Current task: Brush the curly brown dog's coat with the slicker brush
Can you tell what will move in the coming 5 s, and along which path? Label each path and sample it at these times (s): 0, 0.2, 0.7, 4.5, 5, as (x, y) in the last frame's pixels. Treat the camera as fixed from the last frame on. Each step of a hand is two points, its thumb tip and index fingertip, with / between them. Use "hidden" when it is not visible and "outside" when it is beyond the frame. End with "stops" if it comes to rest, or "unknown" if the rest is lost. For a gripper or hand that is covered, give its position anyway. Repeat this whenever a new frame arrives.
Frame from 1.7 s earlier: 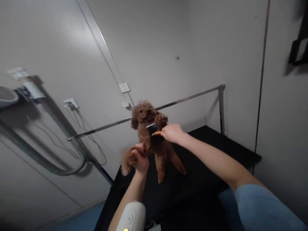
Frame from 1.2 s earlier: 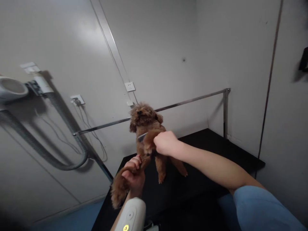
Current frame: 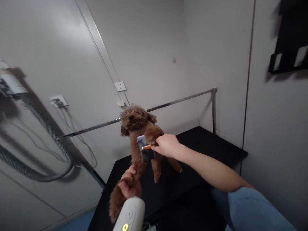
slicker brush with orange handle: (146, 148) (160, 139) (162, 136) hidden (168, 157)
curly brown dog: (144, 142) (147, 144) (147, 145) (166, 123) (153, 148)
left hand: (118, 183)/(130, 182) (121, 183)/(132, 183) (122, 186)/(133, 185) (153, 93)/(161, 108) (157, 192)/(156, 195)

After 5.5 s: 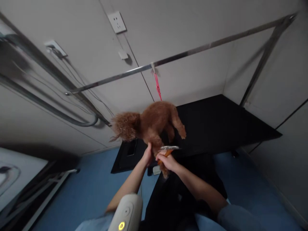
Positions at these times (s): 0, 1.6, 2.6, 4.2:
slicker brush with orange handle: (169, 151) (159, 145) (153, 143) (145, 154)
curly brown dog: (153, 123) (155, 123) (151, 122) (145, 128)
left hand: (152, 140)/(158, 144) (143, 144)/(141, 145) (137, 143)/(135, 144) (141, 158)/(142, 167)
right hand: (157, 156)/(158, 161) (158, 149)/(157, 151) (152, 144)/(151, 147) (150, 143)/(155, 143)

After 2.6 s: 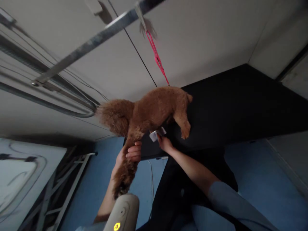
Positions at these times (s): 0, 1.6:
slicker brush with orange handle: (158, 135) (149, 154)
curly brown dog: (152, 113) (145, 120)
left hand: (136, 142)/(134, 145) (145, 156)/(148, 166)

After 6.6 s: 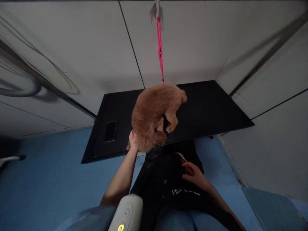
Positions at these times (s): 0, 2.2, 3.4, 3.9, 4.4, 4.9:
slicker brush with orange handle: (184, 162) (165, 139) (191, 120) (177, 137) (172, 141) (170, 138)
curly brown dog: (154, 112) (165, 115) (169, 122) (168, 123) (167, 122) (165, 123)
left hand: (138, 129)/(139, 132) (156, 132)/(156, 132) (167, 155)/(166, 146) (167, 159)/(167, 152) (163, 157)/(164, 155) (155, 160)/(157, 157)
right hand: (183, 174)/(181, 166) (171, 136)/(171, 135) (187, 122)/(186, 122) (177, 133)/(176, 131) (176, 128)/(176, 126) (174, 126)/(174, 125)

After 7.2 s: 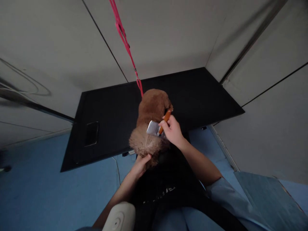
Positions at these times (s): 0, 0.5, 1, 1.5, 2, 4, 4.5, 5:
slicker brush with orange handle: (159, 128) (153, 143) (150, 142) (151, 132) (155, 129) (186, 126) (182, 129) (177, 135)
curly brown dog: (150, 120) (151, 120) (151, 121) (150, 120) (150, 119) (159, 120) hidden hidden
left hand: (152, 155)/(152, 149) (155, 160)/(156, 154) (145, 159)/(149, 158) (141, 160)/(144, 157) (146, 159)/(148, 157) (160, 143)/(170, 142) unknown
right hand: (160, 126)/(161, 124) (156, 134)/(158, 131) (155, 132)/(155, 129) (154, 130)/(154, 128) (156, 127)/(157, 124) (187, 126)/(188, 125) (183, 125)/(184, 125) (181, 131)/(182, 129)

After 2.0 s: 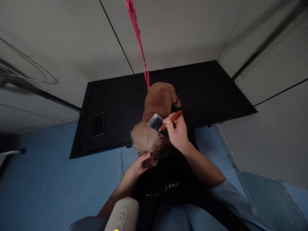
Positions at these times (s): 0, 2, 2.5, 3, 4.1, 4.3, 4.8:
slicker brush with orange handle: (162, 124) (194, 123) (188, 125) (183, 132) (187, 141) (172, 143) (175, 150)
curly brown dog: (155, 114) (164, 115) hidden hidden (164, 111) (164, 109) (164, 108)
left hand: (150, 154)/(152, 152) (165, 139)/(174, 138) unknown
right hand: (163, 122)/(163, 119) (195, 123)/(195, 122) (190, 122)/(191, 122) (188, 127)/(189, 126) (188, 130)/(192, 131) (166, 151)/(170, 150) (168, 157)/(171, 154)

